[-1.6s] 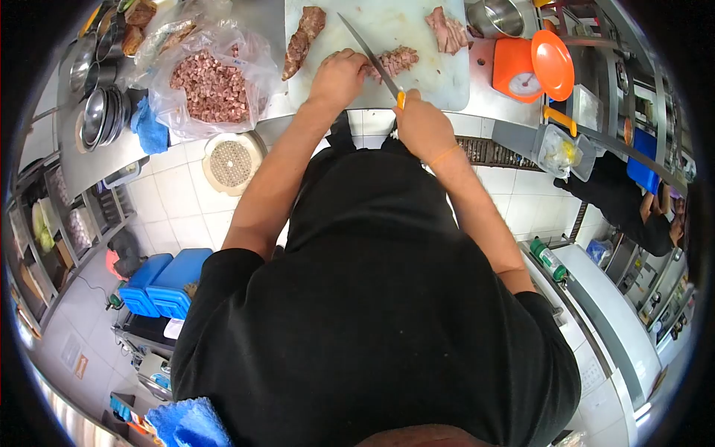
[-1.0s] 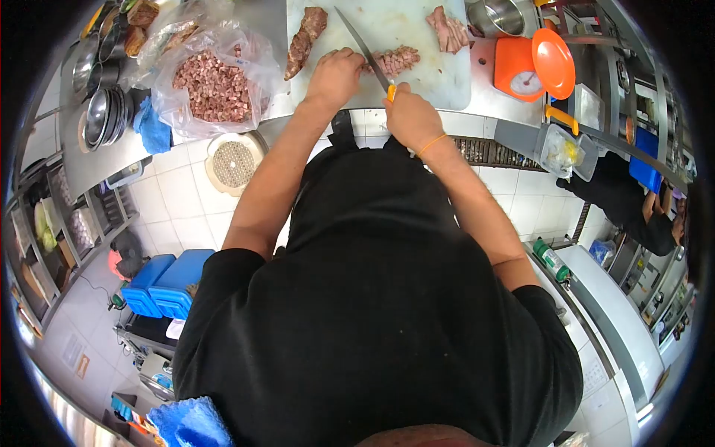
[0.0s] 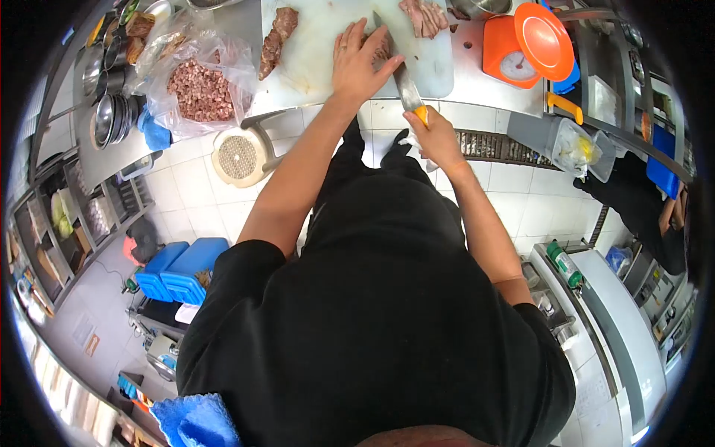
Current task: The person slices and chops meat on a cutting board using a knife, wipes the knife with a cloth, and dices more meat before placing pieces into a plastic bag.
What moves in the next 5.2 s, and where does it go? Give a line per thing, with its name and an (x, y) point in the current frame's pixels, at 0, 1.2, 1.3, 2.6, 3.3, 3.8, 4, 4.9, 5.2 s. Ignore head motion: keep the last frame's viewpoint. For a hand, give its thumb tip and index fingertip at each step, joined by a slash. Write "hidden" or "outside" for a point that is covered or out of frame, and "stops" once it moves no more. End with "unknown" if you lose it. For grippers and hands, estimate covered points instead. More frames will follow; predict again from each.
knife with yellow handle: (406, 82) (356, 95) (326, 94) (477, 58) (477, 43) (422, 48) (405, 44) (390, 41) (392, 45)
batch of diced meat: (382, 50) (318, 52) (264, 52) hidden hidden hidden hidden hidden hidden
meat slices cut into strips and cubes: (414, 16) (414, 16) (414, 16) (422, 19) (410, 30) (357, 32) (357, 33) (366, 46) (365, 45)
left hand: (399, 59)/(384, 31) (326, 35)/(325, 27) (279, 32)/(276, 23) (407, 16)/(422, 1) (402, 28)/(403, 19) (366, 34)/(343, 34) (367, 46)/(348, 37) (350, 32)/(340, 26) (359, 46)/(348, 42)
right hand: (406, 114)/(418, 123) (353, 119)/(360, 125) (326, 119)/(336, 121) (485, 106)/(498, 109) (490, 88)/(502, 92) (445, 86)/(461, 86) (431, 84)/(446, 82) (423, 82)/(436, 74) (424, 83)/(438, 77)

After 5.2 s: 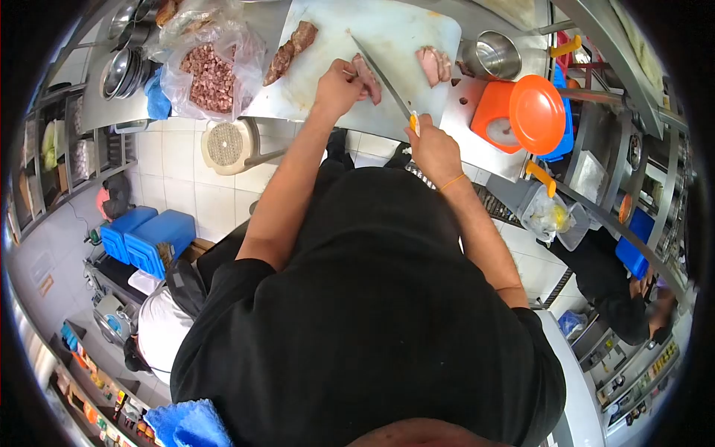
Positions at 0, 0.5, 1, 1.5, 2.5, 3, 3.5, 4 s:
knife with yellow handle: (390, 87) (388, 84) (389, 93) (378, 80) (374, 78) (373, 73) (362, 64) (370, 78)
left hand: (361, 80)/(352, 72) (358, 71)/(352, 62) (357, 71)/(355, 60) (358, 70)/(357, 58) (354, 72)/(353, 62) (354, 70)/(352, 61) stops
right hand: (407, 130)/(422, 127) (411, 130)/(426, 126) (412, 137)/(426, 132) (399, 123)/(413, 117) (394, 121)/(409, 115) (393, 112)/(409, 106) (382, 106)/(397, 101) (389, 120)/(405, 115)

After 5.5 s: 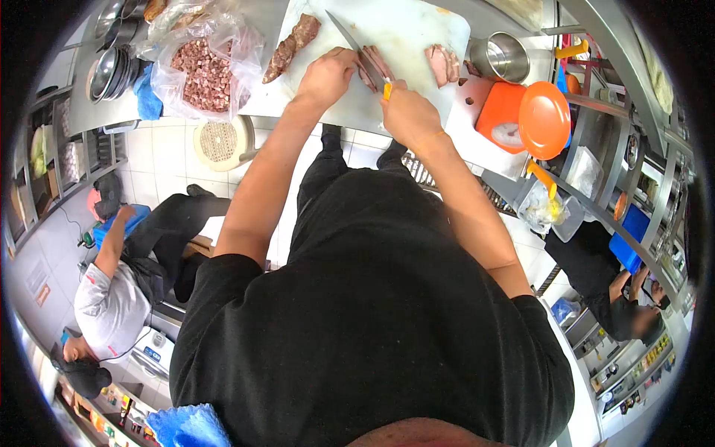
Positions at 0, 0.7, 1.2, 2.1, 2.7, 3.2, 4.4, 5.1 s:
knife with yellow handle: (366, 60) (370, 76) (365, 65) (420, 107) (401, 71) (396, 78) (388, 72) (379, 74)
left hand: (351, 69)/(355, 61) (357, 74)/(355, 65) (358, 70)/(356, 65) (369, 86)/(374, 68) (385, 95)/(369, 57) (381, 92)/(375, 62) (376, 86)/(373, 71) (371, 78)/(372, 71)
right hand: (383, 101)/(398, 96) (387, 121)/(402, 116) (384, 108)/(399, 101) (431, 152)/(445, 150) (418, 118)/(435, 113) (416, 122)/(429, 115) (406, 111)/(418, 107) (394, 115)/(409, 111)

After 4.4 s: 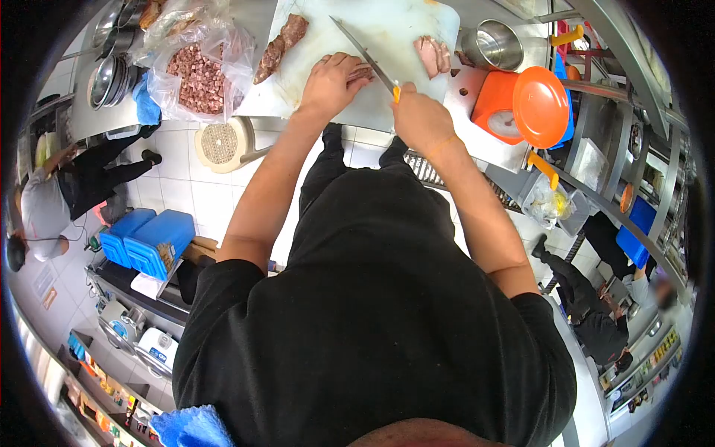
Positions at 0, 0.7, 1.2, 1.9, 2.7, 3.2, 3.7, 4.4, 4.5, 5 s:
knife with yellow handle: (374, 65) (367, 69) (368, 75) (352, 63) (345, 58) (344, 63) (350, 79) (368, 65) (375, 65) (372, 78)
meat slices cut into strips and cubes: (363, 73) (361, 72) (359, 75) (359, 71) (357, 67) (358, 72) (356, 72) (359, 76) (366, 78) (377, 67)
left hand: (365, 80)/(361, 66) (359, 73)/(360, 66) (354, 77)/(352, 67) (351, 77)/(350, 69) (342, 80)/(343, 70) (341, 79)/(342, 71) (336, 79)/(338, 72) (352, 90)/(346, 75) (360, 90)/(353, 75) (364, 86)/(361, 75)
right hand: (395, 103)/(408, 99) (384, 108)/(399, 104) (389, 116)/(405, 110) (372, 108)/(388, 101) (368, 99)/(383, 91) (361, 104)/(378, 99) (368, 123)/(385, 118) (387, 108)/(405, 103) (395, 108)/(412, 102) (396, 123)/(412, 117)

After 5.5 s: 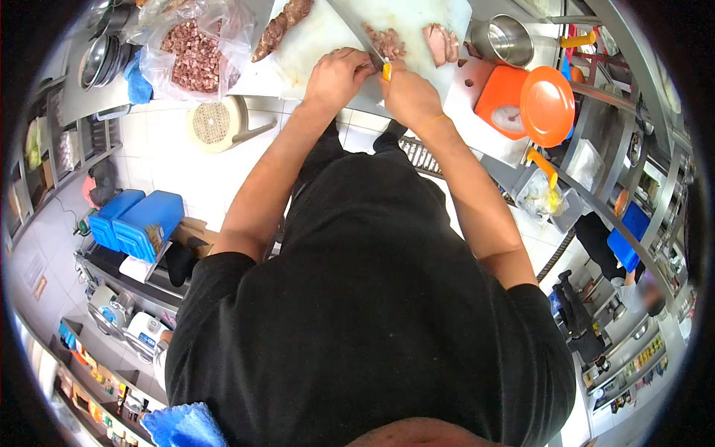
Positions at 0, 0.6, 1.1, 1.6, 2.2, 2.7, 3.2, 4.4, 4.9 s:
knife with yellow handle: (364, 38) (363, 42) (359, 43) (355, 45) (352, 44) (342, 39) (375, 71) (368, 99) (363, 99)
left hand: (366, 70)/(366, 60) (359, 68)/(359, 58) (355, 70)/(356, 60) (348, 68)/(351, 61) (341, 65)/(346, 60) (336, 65)/(341, 60) (332, 85)/(330, 76) (338, 85)/(335, 81) (334, 85)/(332, 82)
right hand: (383, 81)/(397, 78) (380, 86)/(396, 81) (371, 87)/(389, 82) (366, 88)/(383, 83) (363, 83)/(378, 77) (356, 84)/(372, 77) (402, 120)/(418, 113) (402, 140)/(416, 134) (401, 138)/(414, 132)

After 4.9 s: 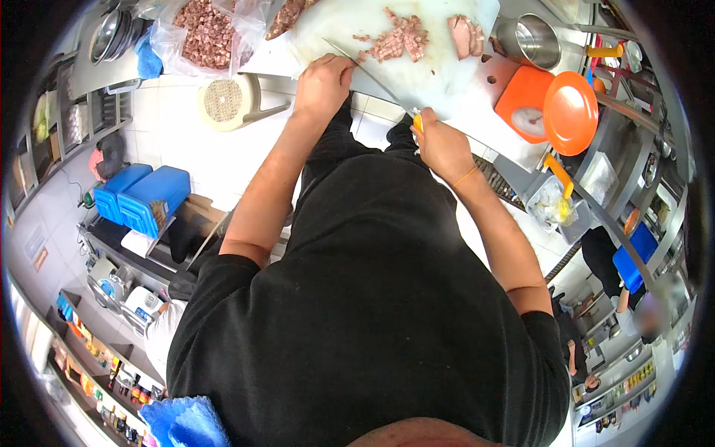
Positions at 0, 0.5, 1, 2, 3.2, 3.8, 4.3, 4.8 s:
knife with yellow handle: (380, 85) (387, 86) (433, 62) (385, 92) (345, 14) (491, 88) (491, 101) (493, 108)
meat slices cut into strips and cubes: (399, 39) (399, 39) (403, 39) (385, 32) hidden hidden hidden hidden
left hand: (350, 69)/(348, 66) (355, 64)/(351, 62) (374, 38)/(369, 18) (386, 32)/(388, 20) (197, 12)/(181, 7) outside (453, 34)/(487, 34) (459, 36)/(477, 35)
right hand: (417, 129)/(431, 124) (422, 134)/(438, 127) (441, 115)/(454, 117) (373, 112)/(382, 117) (360, 75)/(383, 82) (480, 139)/(490, 146) (480, 149)/(489, 154) (483, 154)/(491, 160)

